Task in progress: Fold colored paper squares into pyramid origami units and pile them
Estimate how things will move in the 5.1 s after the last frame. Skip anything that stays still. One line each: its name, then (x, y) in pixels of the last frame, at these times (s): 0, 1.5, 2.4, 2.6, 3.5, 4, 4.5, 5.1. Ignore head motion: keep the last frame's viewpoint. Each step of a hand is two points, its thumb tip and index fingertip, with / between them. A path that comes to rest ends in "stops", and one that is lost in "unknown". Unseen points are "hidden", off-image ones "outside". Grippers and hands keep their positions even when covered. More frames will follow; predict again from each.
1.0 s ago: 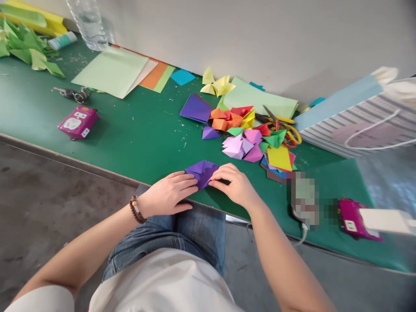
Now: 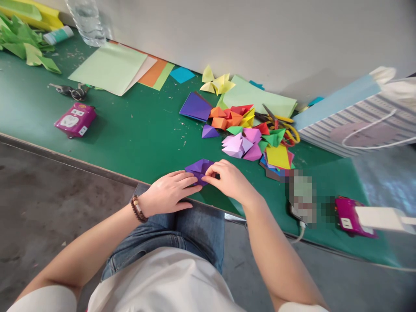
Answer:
left hand: (193, 207)/(203, 188) (197, 205)/(203, 189) (195, 204)/(203, 179) (198, 208)/(204, 182) (199, 201)/(206, 183) (198, 200)/(206, 183) (196, 205)/(202, 184) (199, 205)/(198, 178)
right hand: (202, 178)/(207, 180) (210, 182)/(208, 186) (197, 196)/(195, 199) (223, 192)/(221, 187) (212, 172)/(210, 174) (214, 169)/(212, 170) (223, 164)/(212, 158) (224, 174)/(214, 169)

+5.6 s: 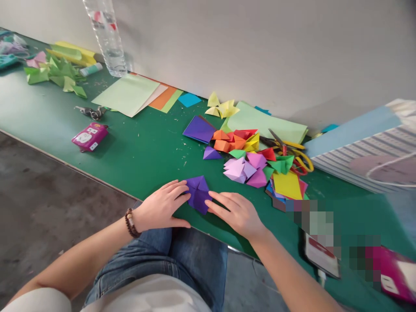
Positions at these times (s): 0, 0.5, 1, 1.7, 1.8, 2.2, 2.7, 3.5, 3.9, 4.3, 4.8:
left hand: (192, 230)/(194, 198) (187, 227)/(195, 202) (187, 227)/(192, 205) (188, 225)/(197, 201) (189, 225)/(197, 202) (189, 226)/(197, 203) (191, 228)/(197, 204) (189, 228)/(197, 193) (202, 245)/(200, 209) stops
right hand: (214, 209)/(204, 205) (215, 213)/(202, 212) (204, 196)/(206, 198) (201, 193)/(206, 197) (201, 193)/(206, 197) (201, 193)/(205, 193) (208, 194)/(206, 195) (193, 205)/(192, 208) (221, 209)/(224, 206) (211, 203)/(211, 204) (219, 194)/(220, 195)

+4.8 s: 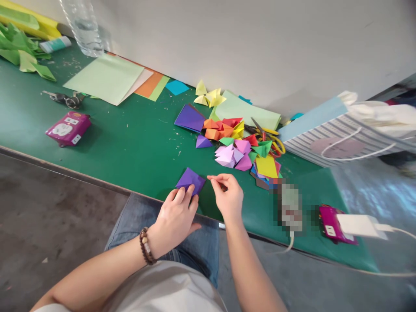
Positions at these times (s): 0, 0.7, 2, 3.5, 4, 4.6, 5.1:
folded purple origami paper: (190, 182) (190, 182) (188, 170) (223, 130) (218, 129) stops
left hand: (199, 226)/(197, 197) (199, 225)/(197, 197) (196, 207)/(202, 192) (216, 121)/(211, 120) (211, 117)/(204, 124) (216, 127)/(208, 129) (214, 139)/(211, 129)
right hand: (213, 180)/(215, 181) (209, 179)/(207, 181) (198, 166)/(200, 167) (242, 128)/(243, 116) (237, 126)/(237, 117) (229, 127)/(230, 120) (233, 128)/(233, 121)

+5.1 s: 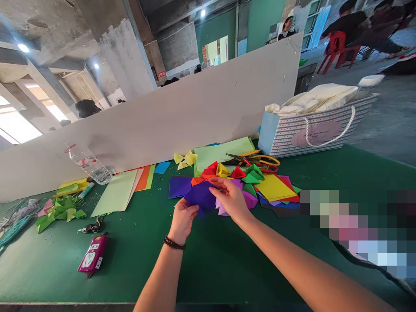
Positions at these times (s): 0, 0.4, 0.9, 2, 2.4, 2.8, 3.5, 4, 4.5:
folded purple origami paper: (200, 197) (199, 197) (196, 199) (193, 196) (192, 200) (194, 200) (200, 204) (207, 203) (212, 204)
left hand: (202, 206)/(197, 197) (193, 197)/(189, 196) (187, 193)/(188, 201) (188, 194)/(186, 193) (182, 191)/(188, 193) (194, 197)/(193, 189) (194, 197)/(197, 192) (217, 215)/(204, 190) (204, 207)/(208, 200)
right hand: (211, 188)/(210, 181) (211, 200)/(202, 184) (211, 197)/(199, 193) (209, 199)/(199, 190) (206, 199)/(195, 191) (210, 200)/(194, 195) (214, 204)/(197, 199) (215, 203)/(209, 197) (215, 197)/(211, 197)

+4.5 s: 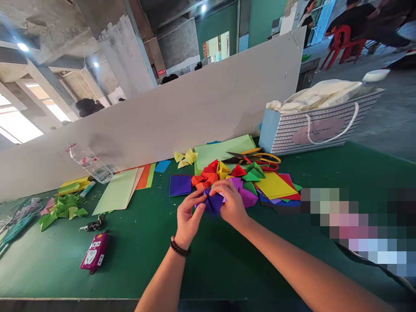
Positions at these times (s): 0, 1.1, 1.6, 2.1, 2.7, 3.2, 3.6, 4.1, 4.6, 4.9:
folded purple origami paper: (212, 202) (200, 195) (209, 196) (209, 202) (213, 200) (209, 201) (205, 201) stops
left hand: (204, 205)/(207, 198) (189, 196)/(189, 191) (205, 204)/(205, 198) (202, 204)/(203, 203) (206, 207)/(208, 206) (203, 207)/(202, 205) (203, 208)/(201, 205) (201, 208)/(201, 211) (201, 207)/(198, 206) (198, 200)/(197, 200)
right hand: (215, 195)/(211, 195) (208, 202)/(199, 203) (205, 202)/(208, 195) (207, 204)/(208, 195) (209, 203)/(211, 196) (204, 206)/(206, 197) (204, 206)/(205, 198) (204, 207)/(205, 199) (205, 204)/(204, 200) (208, 197)/(210, 200)

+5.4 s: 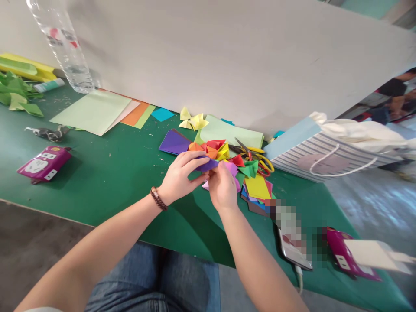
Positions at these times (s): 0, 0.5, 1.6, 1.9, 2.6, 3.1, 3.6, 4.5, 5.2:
folded purple origami paper: (206, 165) (195, 160) (201, 171) (199, 174) (199, 175) (202, 165) (195, 165) (199, 177) (196, 177)
left hand: (209, 176)/(213, 162) (193, 157)/(197, 155) (199, 171)/(202, 171) (197, 170)/(195, 177) (196, 165)/(190, 175) (202, 171)/(205, 165) (190, 166)/(202, 157) (198, 166)/(199, 170) (197, 162)/(192, 166)
right hand: (220, 160)/(206, 168) (215, 163)/(213, 159) (210, 165)/(209, 165) (206, 168)/(205, 167) (206, 167)/(207, 167) (215, 164)/(216, 164) (206, 168)/(209, 159) (203, 167)/(203, 169) (201, 168)/(201, 170)

